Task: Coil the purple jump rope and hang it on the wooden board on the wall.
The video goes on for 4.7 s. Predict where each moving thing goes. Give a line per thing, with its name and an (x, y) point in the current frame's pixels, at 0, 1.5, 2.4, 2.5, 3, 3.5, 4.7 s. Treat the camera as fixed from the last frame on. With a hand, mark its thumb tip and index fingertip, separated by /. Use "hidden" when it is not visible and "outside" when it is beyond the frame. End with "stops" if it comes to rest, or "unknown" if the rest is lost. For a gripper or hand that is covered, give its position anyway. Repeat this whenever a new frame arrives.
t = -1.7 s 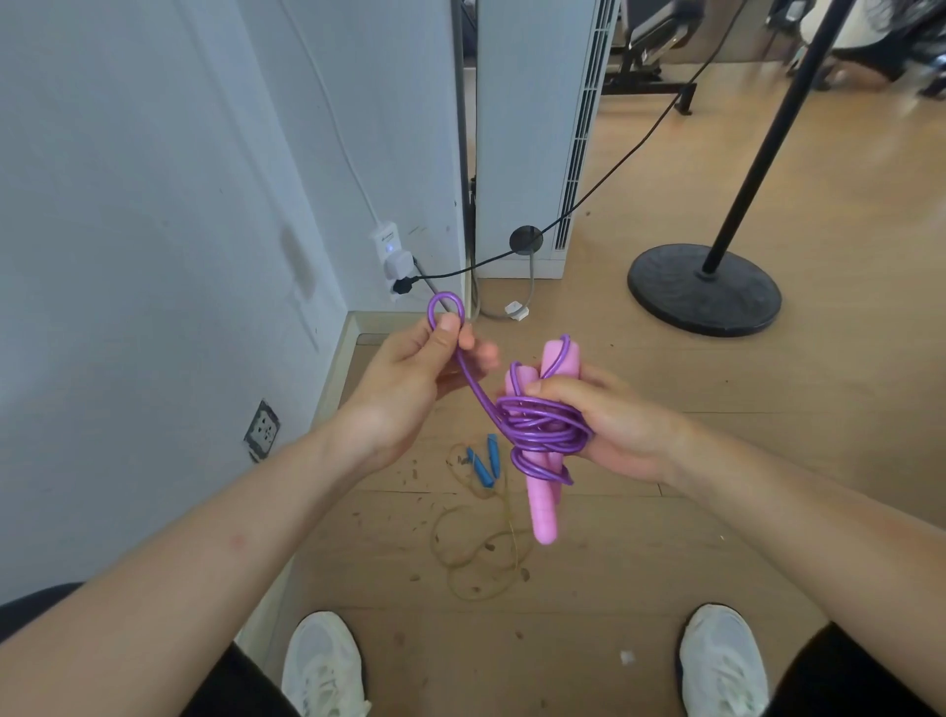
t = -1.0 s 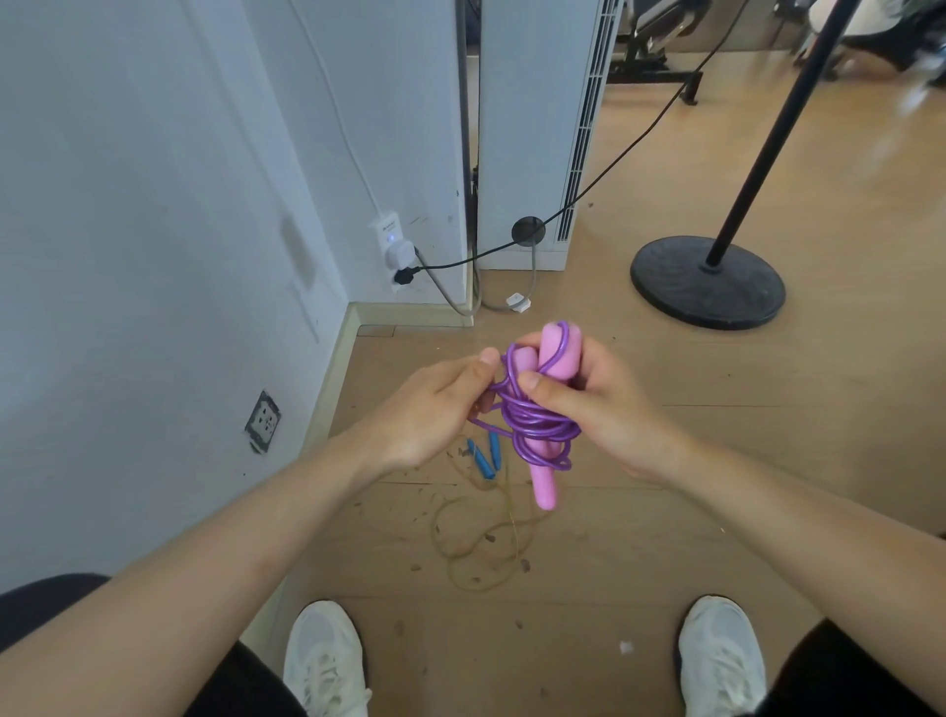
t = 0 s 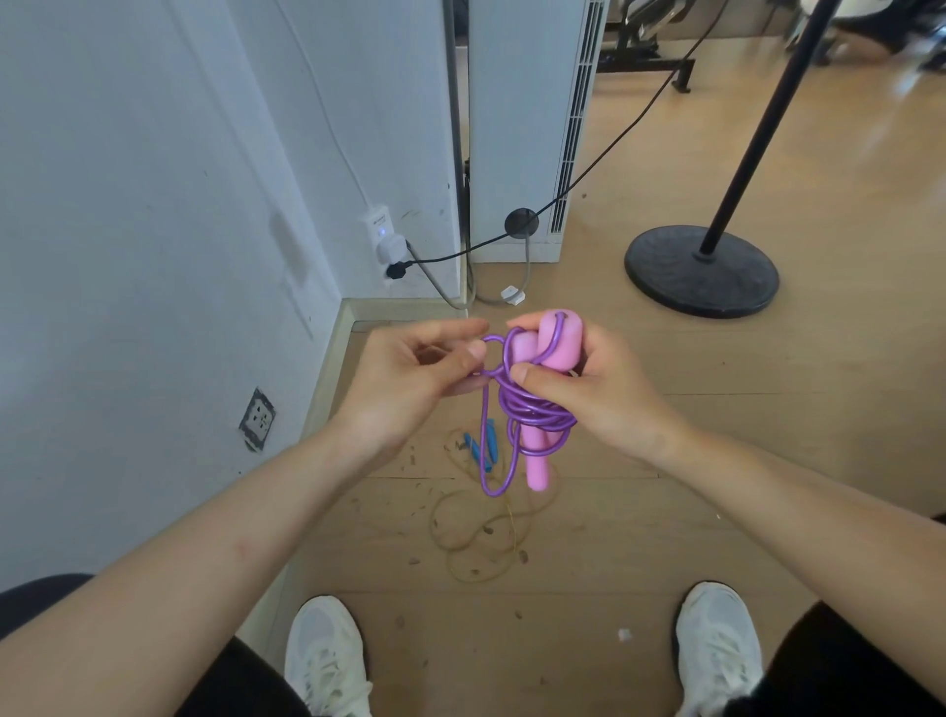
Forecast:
purple jump rope with pink handles: (537, 402) (534, 414) (529, 451) (529, 452) (528, 456) (486, 414) (151, 96)
left hand: (476, 349)/(484, 335) (507, 359)/(503, 347) (452, 354)/(467, 329) (446, 365)/(477, 351) (464, 332)/(458, 338) (460, 310)/(484, 313) outside
right hand: (518, 370)/(513, 331) (513, 385)/(506, 346) (508, 421)/(492, 397) (508, 426)/(495, 406) (521, 438)/(501, 417) (506, 406)/(501, 351) outside

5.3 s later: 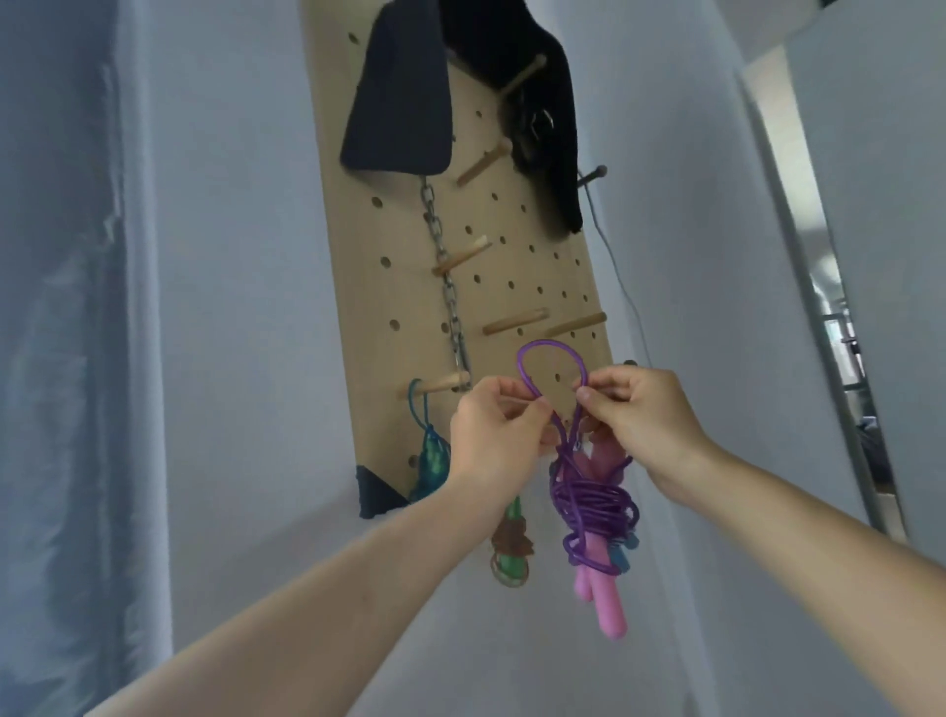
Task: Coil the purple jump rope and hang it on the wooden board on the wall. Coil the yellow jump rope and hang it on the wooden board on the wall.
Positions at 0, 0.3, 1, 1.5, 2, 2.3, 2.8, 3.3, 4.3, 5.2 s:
purple jump rope with pink handles: (593, 504) (586, 424) (544, 433) (555, 428) (555, 428) hidden hidden hidden hidden hidden
left hand: (541, 400)/(535, 401) (536, 347)/(534, 341) (526, 355)/(515, 341) (648, 485)/(658, 476) outside outside outside outside outside outside
right hand: (582, 393)/(572, 390) (576, 337)/(575, 331) (566, 364)/(572, 348) (696, 456)/(697, 452) outside outside outside outside outside outside

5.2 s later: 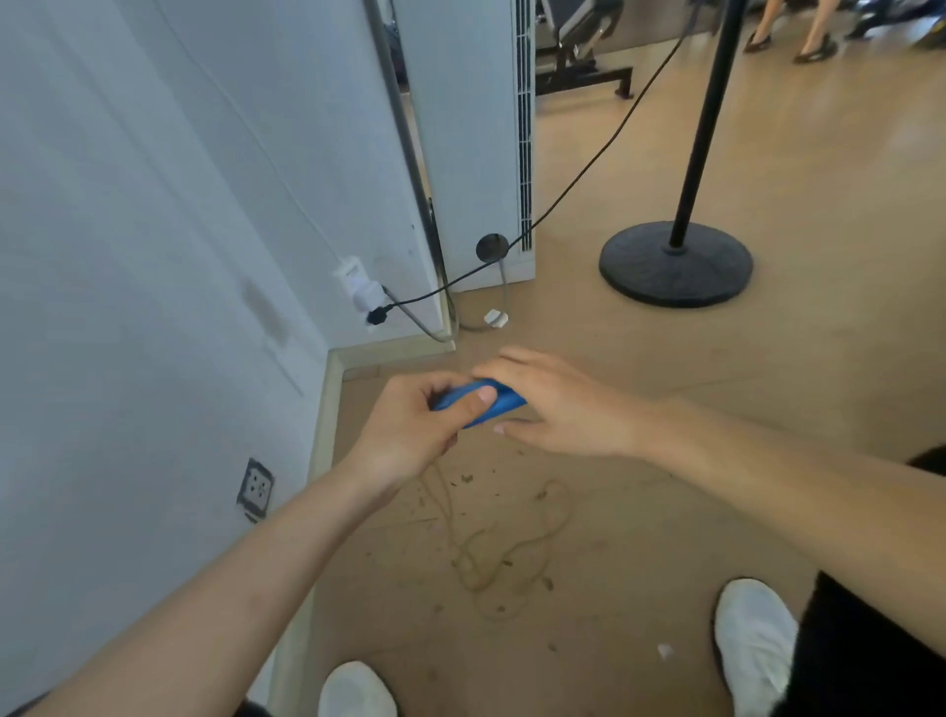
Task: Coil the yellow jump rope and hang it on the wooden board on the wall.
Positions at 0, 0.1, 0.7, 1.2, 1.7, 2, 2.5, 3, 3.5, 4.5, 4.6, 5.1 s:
yellow jump rope with blue handles: (485, 401) (482, 405) (554, 314) (541, 311) (556, 350) (535, 422) (524, 420) (558, 355) (530, 454) (508, 436) (504, 432) (526, 348)
left hand: (490, 387)/(488, 407) (497, 392)/(488, 410) (418, 335)/(430, 347) (497, 377)/(495, 390) (482, 417)/(484, 413) (503, 417)/(505, 413) (482, 407)/(488, 405) (507, 447)/(509, 439) (501, 420)/(492, 423) (494, 387)/(489, 414) (491, 384)/(485, 409) (465, 391)/(473, 393)
right hand: (495, 423)/(477, 383) (498, 424)/(484, 396) (534, 298)/(522, 335) (528, 298)/(499, 337) (554, 399)/(563, 380) (533, 460)/(559, 429) (527, 438)/(540, 429) (556, 378)/(558, 359) (552, 465)/(538, 447) (531, 444)/(517, 421) (524, 440)/(513, 415) (539, 356)/(533, 341)

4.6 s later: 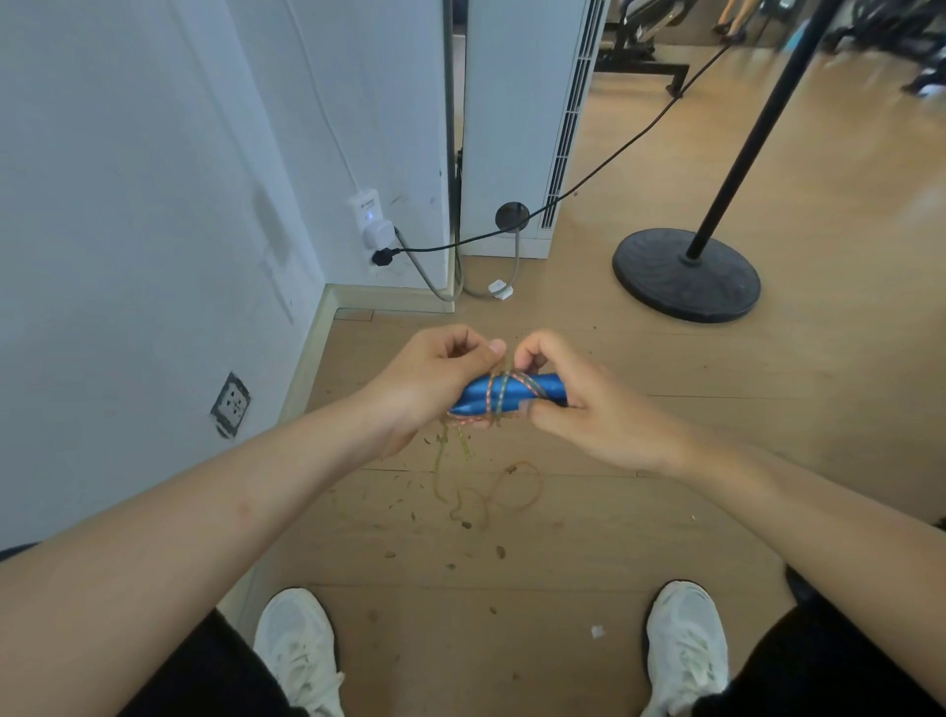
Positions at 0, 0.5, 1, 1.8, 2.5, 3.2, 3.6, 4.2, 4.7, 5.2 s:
yellow jump rope with blue handles: (507, 393) (547, 315) (547, 339) (551, 331) (532, 359) (513, 362) (503, 347) (442, 310) (495, 449) (492, 386)
left hand: (505, 342)/(494, 366) (477, 345)/(482, 349) (512, 414)/(507, 412) (454, 331)/(449, 332) (513, 384)/(503, 397) (511, 387)/(519, 340) (519, 381)/(523, 322) (456, 333)/(451, 303) (480, 480)/(516, 431) (493, 434)/(526, 344)
right hand: (527, 405)/(522, 378) (561, 324)/(558, 308) (563, 347)/(569, 326) (568, 333)/(553, 318) (535, 363)/(547, 344) (530, 352)/(526, 346) (534, 327)/(520, 335) (495, 403)/(490, 419) (547, 374)/(539, 362) (580, 337)/(573, 332)

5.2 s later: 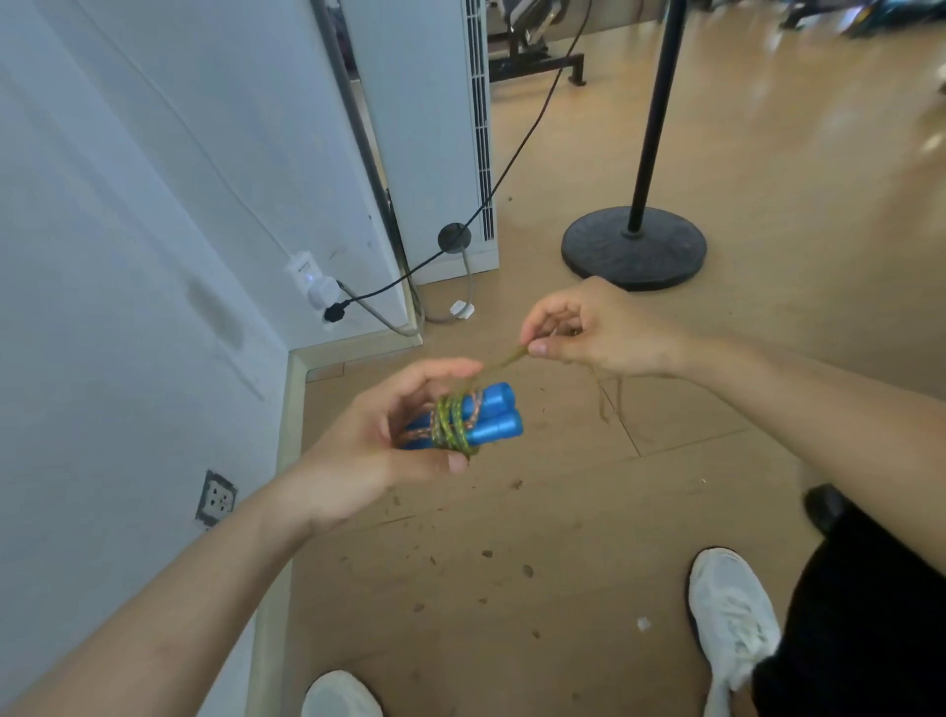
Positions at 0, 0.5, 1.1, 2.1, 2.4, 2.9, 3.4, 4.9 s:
yellow jump rope with blue handles: (457, 421) (365, 348) (437, 432) (433, 382) (370, 351) (449, 430) (477, 436) (500, 418)
left hand: (467, 472)/(476, 373) (376, 357)/(380, 346) (433, 460)/(449, 397) (456, 414)/(440, 343) (391, 368)/(371, 336) (453, 468)/(461, 393) (484, 476)/(489, 383) (450, 430)/(464, 418)
right hand: (531, 349)/(524, 345) (501, 424)/(484, 423) (496, 400)/(502, 409) (522, 349)/(516, 349) (493, 411)/(479, 411) (486, 389)/(482, 398) (489, 362)/(498, 358) (501, 452)/(488, 400)

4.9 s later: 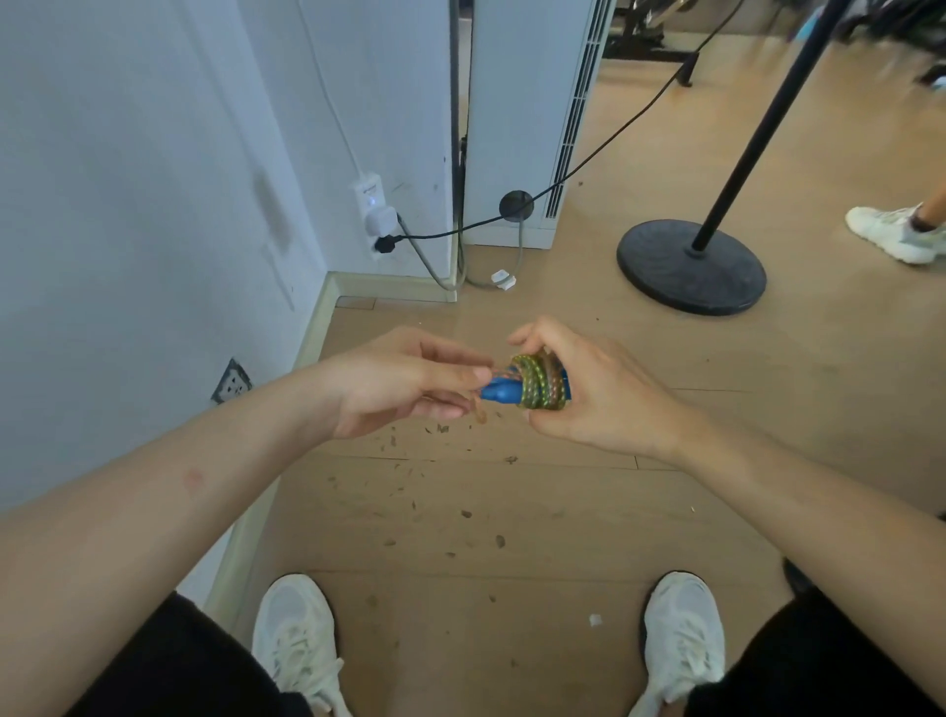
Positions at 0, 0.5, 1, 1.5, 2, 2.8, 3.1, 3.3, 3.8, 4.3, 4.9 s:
yellow jump rope with blue handles: (538, 383) (554, 372) (547, 383) (537, 392) (531, 395) (520, 386) (511, 400) (517, 399) (451, 392) (419, 343) outside
left hand: (488, 380)/(501, 374) (471, 354)/(491, 331) (451, 291)/(477, 306) (472, 330)/(458, 318) (470, 356)/(482, 340) (465, 321)/(460, 322) (404, 264)/(407, 270) (428, 270)/(427, 273) (478, 317)/(472, 312) (362, 215)/(364, 235) unknown
right hand: (529, 415)/(531, 362) (532, 384)/(515, 345) (542, 380)/(510, 360) (532, 392)/(497, 359) (524, 394)/(489, 367) (506, 386)/(491, 353) (494, 389)/(471, 358) (500, 397)/(480, 366) (486, 354)/(479, 334) (416, 274)/(415, 256) unknown

